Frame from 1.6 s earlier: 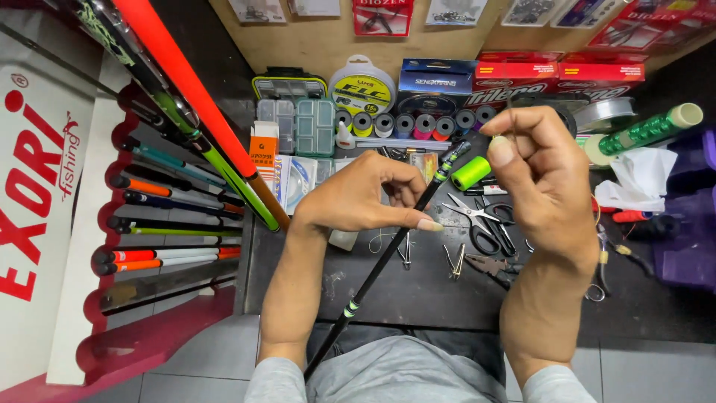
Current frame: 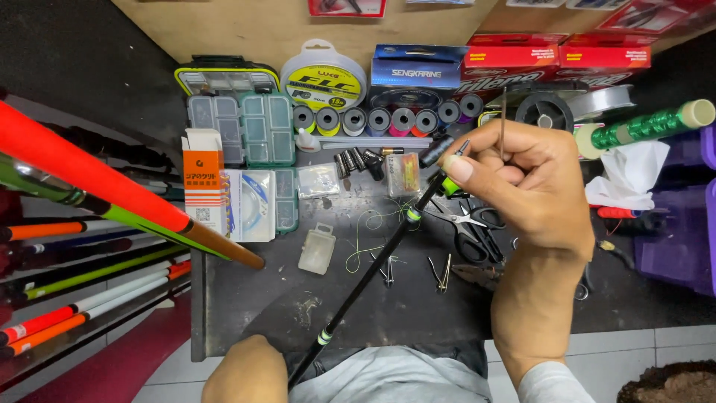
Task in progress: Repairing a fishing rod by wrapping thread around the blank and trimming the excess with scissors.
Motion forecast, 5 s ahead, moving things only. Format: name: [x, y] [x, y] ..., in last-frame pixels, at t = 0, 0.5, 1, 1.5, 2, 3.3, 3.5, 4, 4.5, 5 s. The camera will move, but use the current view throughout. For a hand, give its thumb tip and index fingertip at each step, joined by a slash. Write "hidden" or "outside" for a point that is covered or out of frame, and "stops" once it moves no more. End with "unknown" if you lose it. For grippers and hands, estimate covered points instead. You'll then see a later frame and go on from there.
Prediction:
black telescopic fishing rod with green wraps: [375, 266] [373, 270] [386, 287] [384, 319] [319, 335] [313, 307] [324, 323] [365, 372] [354, 382] [356, 385]
thin metal needle tool: [502, 125] [493, 137] [512, 142] [550, 142] [435, 182] [395, 209] [415, 212] [483, 222] [589, 237] [521, 265]
right hand: [451, 164]/[448, 160] [444, 163]/[444, 166] [459, 178]/[457, 178] [485, 174]/[477, 167] [454, 157]/[437, 172] [384, 204]/[390, 211] [395, 209]/[407, 217] [441, 210]/[433, 207] [642, 260]/[629, 235] [572, 282]/[579, 260]

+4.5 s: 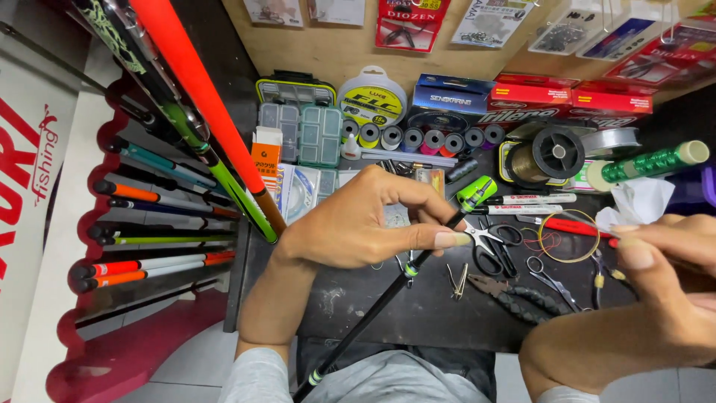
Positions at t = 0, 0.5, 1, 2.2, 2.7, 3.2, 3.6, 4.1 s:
black telescopic fishing rod with green wraps: [392, 291] [393, 291] [392, 291] [392, 289] [385, 265] [375, 261] [377, 271] [383, 278]
thin metal needle tool: [587, 227] [527, 231] [521, 225] [550, 218] hidden hidden hidden hidden
left hand: [459, 238]/[445, 249] [457, 240]/[448, 251] [455, 239]/[450, 248] [451, 241]/[445, 249] [457, 201]/[461, 199] [437, 197]/[452, 185] [445, 206]/[454, 195] [452, 217]/[457, 211]
right hand: [631, 244]/[622, 227] [568, 241]/[574, 227] [558, 232]/[568, 219] [584, 226]/[591, 213] [444, 191]/[476, 201] [435, 194]/[455, 200] [438, 202]/[447, 205] [437, 199]/[440, 202]

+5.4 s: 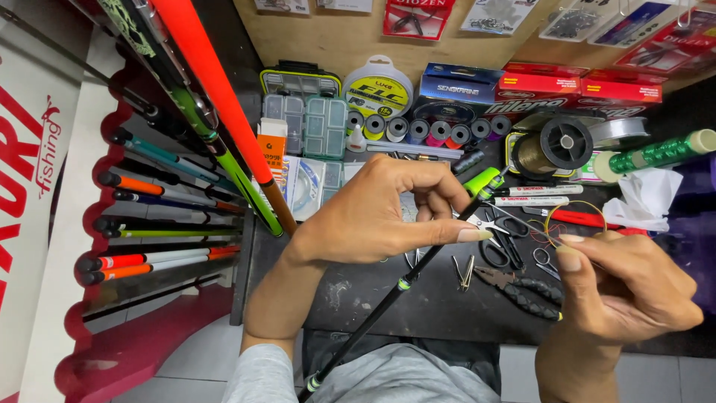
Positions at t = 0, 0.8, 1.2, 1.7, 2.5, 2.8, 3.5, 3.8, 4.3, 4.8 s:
black telescopic fishing rod with green wraps: [404, 284] [397, 281] [391, 261] stops
thin metal needle tool: [531, 226] [547, 194] hidden hidden hidden [597, 177] [524, 203] [519, 201] [529, 203] [528, 204]
left hand: [478, 235]/[461, 222] [472, 226]/[459, 214] [462, 205]/[458, 192] [457, 203]/[453, 188] [457, 203]/[460, 196] stops
right hand: [567, 242]/[576, 237] [581, 213]/[578, 214] [439, 186]/[442, 200] [425, 180]/[433, 195] [496, 187]/[497, 191] [633, 196]/[632, 203] [564, 214]/[568, 211] [560, 212]/[567, 209] [574, 213]/[581, 203] [569, 225]/[569, 213]

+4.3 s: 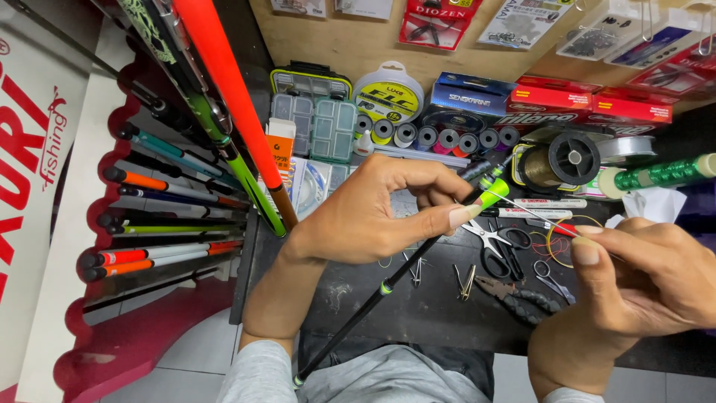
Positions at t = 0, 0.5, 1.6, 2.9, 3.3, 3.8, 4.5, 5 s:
black telescopic fishing rod with green wraps: [399, 273] [401, 273] [438, 288] [445, 289] [425, 270] [400, 253] [386, 250] [385, 254]
thin metal needle tool: [539, 218] [538, 219] [556, 186] [544, 189] [578, 147] [504, 141] [438, 207] [431, 212]
left hand: [469, 215]/[479, 205] [472, 216]/[476, 208] [500, 249]/[486, 238] [502, 232]/[505, 226] [490, 191]/[488, 193] [464, 178]/[466, 175] [453, 174]/[452, 173] [452, 179]/[453, 181]
right hand: [585, 231]/[591, 222] [578, 242]/[578, 230] [526, 201]/[512, 188] [514, 203]/[509, 197] [599, 164]/[569, 173] [526, 161]/[527, 168] [422, 199]/[425, 198] [423, 204]/[426, 214]

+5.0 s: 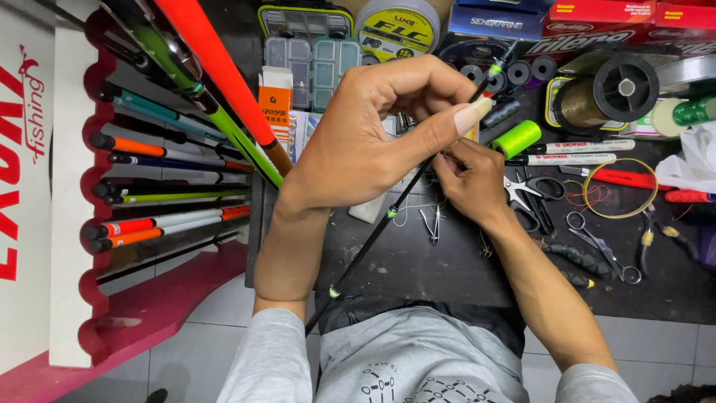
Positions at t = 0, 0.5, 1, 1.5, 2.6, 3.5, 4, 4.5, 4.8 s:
black telescopic fishing rod with green wraps: [393, 212] [395, 213] [418, 230] [424, 252] [425, 252] [423, 251] [420, 252] [400, 236] [397, 235]
thin metal needle tool: [451, 162] [451, 164] [507, 135] [596, 89] [571, 167] [578, 167] [588, 167] [547, 136] hidden
left hand: [475, 113]/[476, 116] [478, 116]/[481, 115] [498, 151]/[501, 149] [505, 176]/[494, 191] [501, 177]/[486, 199] [498, 178]/[484, 198] [496, 175]/[484, 194] [484, 151]/[490, 160] [484, 147]/[494, 151]
right hand: [441, 154]/[445, 165] [446, 158]/[457, 174] [458, 174]/[470, 182] [640, 105]/[646, 112] [621, 174]/[633, 171] [624, 177]/[637, 172] [645, 176]/[656, 168] [525, 121]/[525, 128] [467, 152]/[478, 164]

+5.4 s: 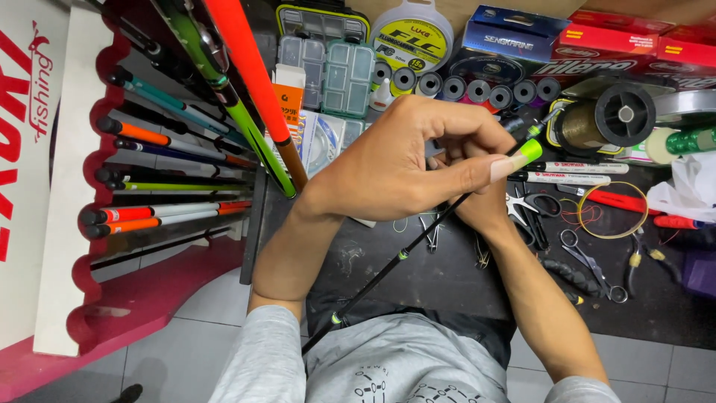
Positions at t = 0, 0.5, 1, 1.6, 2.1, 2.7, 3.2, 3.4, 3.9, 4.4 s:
black telescopic fishing rod with green wraps: [416, 242] [419, 255] [426, 255] [426, 259] [427, 262] [425, 263] [426, 284] [426, 285] [442, 265] [431, 257]
thin metal needle tool: hidden hidden [581, 205] [567, 195] [567, 196] [568, 200] [621, 149] [604, 154] [682, 143] [664, 133]
left hand: [514, 167]/[510, 176] [518, 183]/[515, 183] [521, 195]/[511, 188] [523, 199]/[508, 191] [523, 202]/[509, 195] [522, 196]/[508, 198] [524, 226]/[502, 221] [526, 233]/[501, 222] [455, 294]/[443, 252] [528, 191]/[527, 190]
right hand: [482, 163]/[482, 167] [507, 163]/[500, 158] [621, 228]/[627, 221] [603, 215]/[611, 207] [602, 219]/[612, 209] [598, 218]/[602, 209] [613, 182]/[608, 176] [574, 176]/[557, 166] [609, 145]/[591, 150] [607, 138]/[578, 134]

